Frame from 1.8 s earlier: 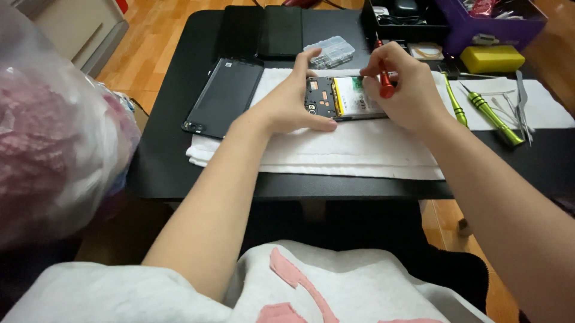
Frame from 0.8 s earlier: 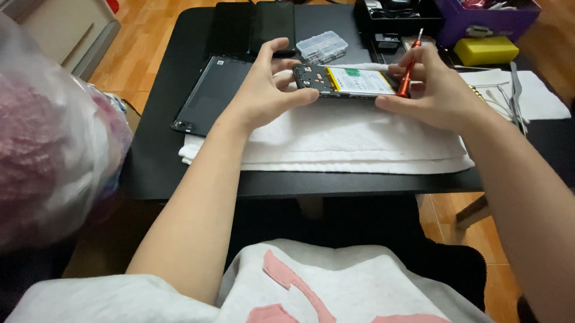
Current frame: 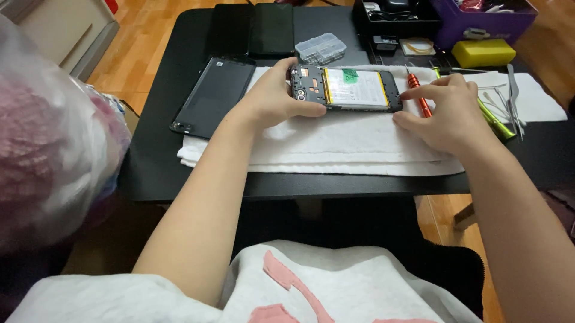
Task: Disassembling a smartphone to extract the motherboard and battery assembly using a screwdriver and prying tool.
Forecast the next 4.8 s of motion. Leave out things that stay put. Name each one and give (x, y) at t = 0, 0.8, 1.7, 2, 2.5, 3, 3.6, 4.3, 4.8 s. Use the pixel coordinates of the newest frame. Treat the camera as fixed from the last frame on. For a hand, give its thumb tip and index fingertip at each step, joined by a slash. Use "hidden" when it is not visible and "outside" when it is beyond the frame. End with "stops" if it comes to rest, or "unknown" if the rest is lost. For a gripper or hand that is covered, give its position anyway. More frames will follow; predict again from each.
opened smartphone with white battery: (347, 89) (344, 79) (337, 79) (337, 77) (335, 77) (336, 78) (336, 82) (338, 80) (324, 80)
red screwdriver: (419, 95) (414, 79) stops
small black motherboard cover plate: (307, 84) (296, 78) (290, 78) (290, 76) (291, 76) (297, 80) (296, 85) (298, 83) (290, 85)
left hand: (324, 112)/(299, 62) (296, 93)/(282, 48) (290, 91)/(280, 53) (291, 87)/(280, 53) (290, 83)/(289, 59) (294, 64)/(298, 60) (280, 68)/(291, 84) (283, 71)/(289, 64) (275, 56)/(274, 66)
right hand: (394, 116)/(402, 95) (384, 89)/(394, 78) (379, 77)/(387, 70) (385, 71)/(384, 83) (401, 69)/(390, 78) (402, 67)/(396, 70) (404, 77)/(388, 68) (404, 82)/(386, 67) (388, 86)/(378, 66)

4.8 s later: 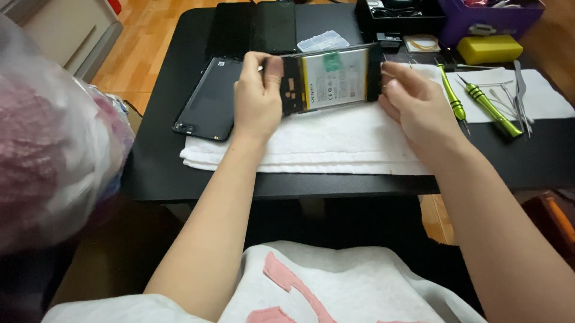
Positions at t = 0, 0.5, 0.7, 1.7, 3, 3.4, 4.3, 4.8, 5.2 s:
opened smartphone with white battery: (325, 80) (319, 89) (325, 82) (332, 74) (334, 73) (336, 70) (337, 70) (333, 74) (333, 74)
small black motherboard cover plate: (291, 85) (281, 92) (284, 81) (291, 68) (293, 69) (294, 70) (295, 71) (290, 75) (289, 75)
left hand: (276, 57)/(275, 66) (260, 67)/(274, 73) (270, 60)/(285, 70) (269, 78)/(270, 48) (276, 82)/(276, 51) (276, 92)/(278, 38) (277, 92)/(277, 43) (288, 92)/(277, 54) (309, 91)/(275, 55)
right hand: (391, 85)/(380, 65) (358, 111)/(369, 74) (371, 95)/(373, 73) (380, 86)/(380, 70) (379, 89)/(382, 69) (378, 92)/(392, 58) (379, 90)/(393, 57) (377, 93)/(390, 62) (386, 92)/(391, 61)

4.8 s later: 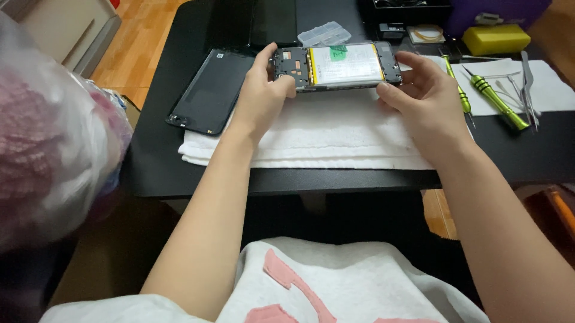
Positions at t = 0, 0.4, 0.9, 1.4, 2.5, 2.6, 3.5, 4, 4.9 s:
opened smartphone with white battery: (335, 66) (335, 67) (338, 66) (347, 69) (348, 69) (348, 69) (347, 67) (349, 71) (347, 77)
small black motherboard cover plate: (291, 67) (290, 68) (294, 72) (299, 79) (303, 82) stops
left hand: (288, 85)/(277, 46) (310, 84)/(275, 47) (330, 90)/(279, 44) (333, 91)/(284, 52) (336, 96)/(295, 66) (336, 99)/(297, 68) (336, 107)/(299, 58) (334, 113)/(303, 56) (331, 115)/(305, 58)
right hand: (381, 86)/(394, 54) (389, 85)/(395, 53) (398, 80)/(399, 48) (404, 76)/(408, 44) (405, 77)/(408, 45) (404, 78)/(408, 45) (405, 79)/(405, 43) (392, 79)/(407, 38) (380, 85)/(396, 50)

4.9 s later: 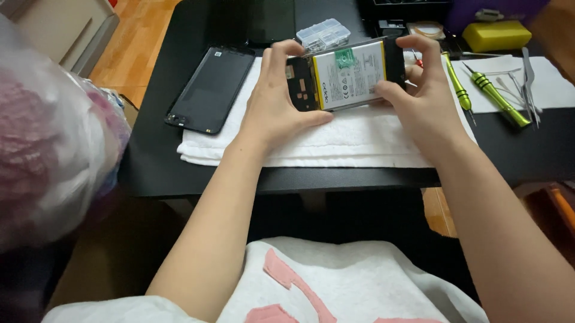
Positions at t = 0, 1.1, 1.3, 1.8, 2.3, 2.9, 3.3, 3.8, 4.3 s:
opened smartphone with white battery: (346, 74) (339, 78) (335, 83) (338, 83) (336, 86) (338, 94) stops
small black motherboard cover plate: (302, 83) (299, 75) (299, 79) (297, 78) (303, 72) (391, 45) (375, 48) (227, 66) (220, 80)
left hand: (330, 114)/(304, 56) (329, 112)/(286, 46) (325, 111)/(283, 48) (324, 117)/(283, 52) (325, 112)/(287, 52) (322, 81)/(294, 50) (375, 65)/(378, 82) (222, 69)/(214, 89) (228, 66)/(212, 82)
right hand: (379, 83)/(395, 48) (332, 76)/(337, 50) (290, 67)/(306, 49) (282, 71)/(308, 52) (313, 59)/(319, 42) (388, 60)/(391, 64) (380, 68)/(371, 71) (383, 79)/(370, 77) (384, 85)/(370, 83)

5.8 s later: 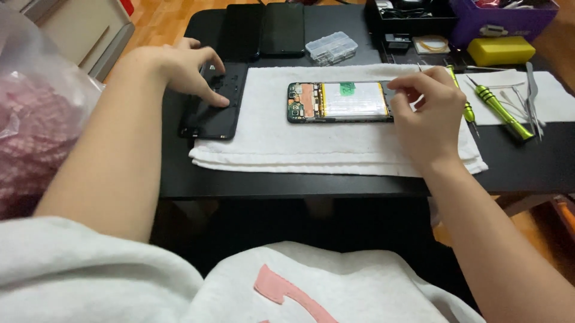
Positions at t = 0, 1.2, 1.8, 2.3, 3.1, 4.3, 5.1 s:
small black motherboard cover plate: (222, 89) (216, 124) (220, 123) (208, 125) stops
left hand: (224, 104)/(220, 71) (200, 117)/(179, 127) (240, 148)/(232, 107) (307, 113)/(295, 60) (354, 123)/(320, 67) stops
right hand: (402, 95)/(387, 86) (403, 91)/(387, 84) (412, 91)/(397, 79) (397, 88)/(388, 89) (376, 122)/(394, 92) (381, 88)/(394, 98) (377, 88)/(391, 97)

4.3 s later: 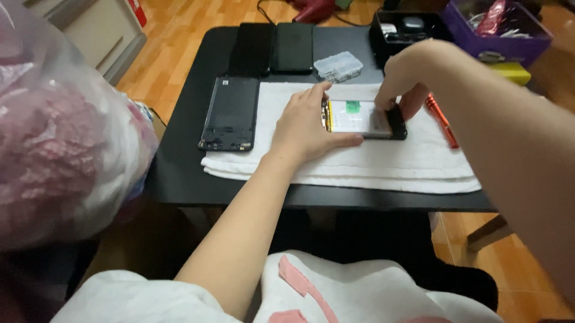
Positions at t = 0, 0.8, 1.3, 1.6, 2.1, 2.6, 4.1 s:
left hand: (362, 141)/(330, 84) (361, 141)/(330, 85) (363, 141)/(329, 86) (363, 140)/(329, 86) (324, 145)/(307, 81) (325, 141)/(313, 73) (323, 141)/(313, 84)
right hand: (388, 107)/(400, 117) (384, 107)/(397, 115) (387, 109)/(397, 114) (409, 101)/(408, 96) (367, 93)/(367, 94) (340, 97)/(336, 93) (331, 104)/(339, 103)

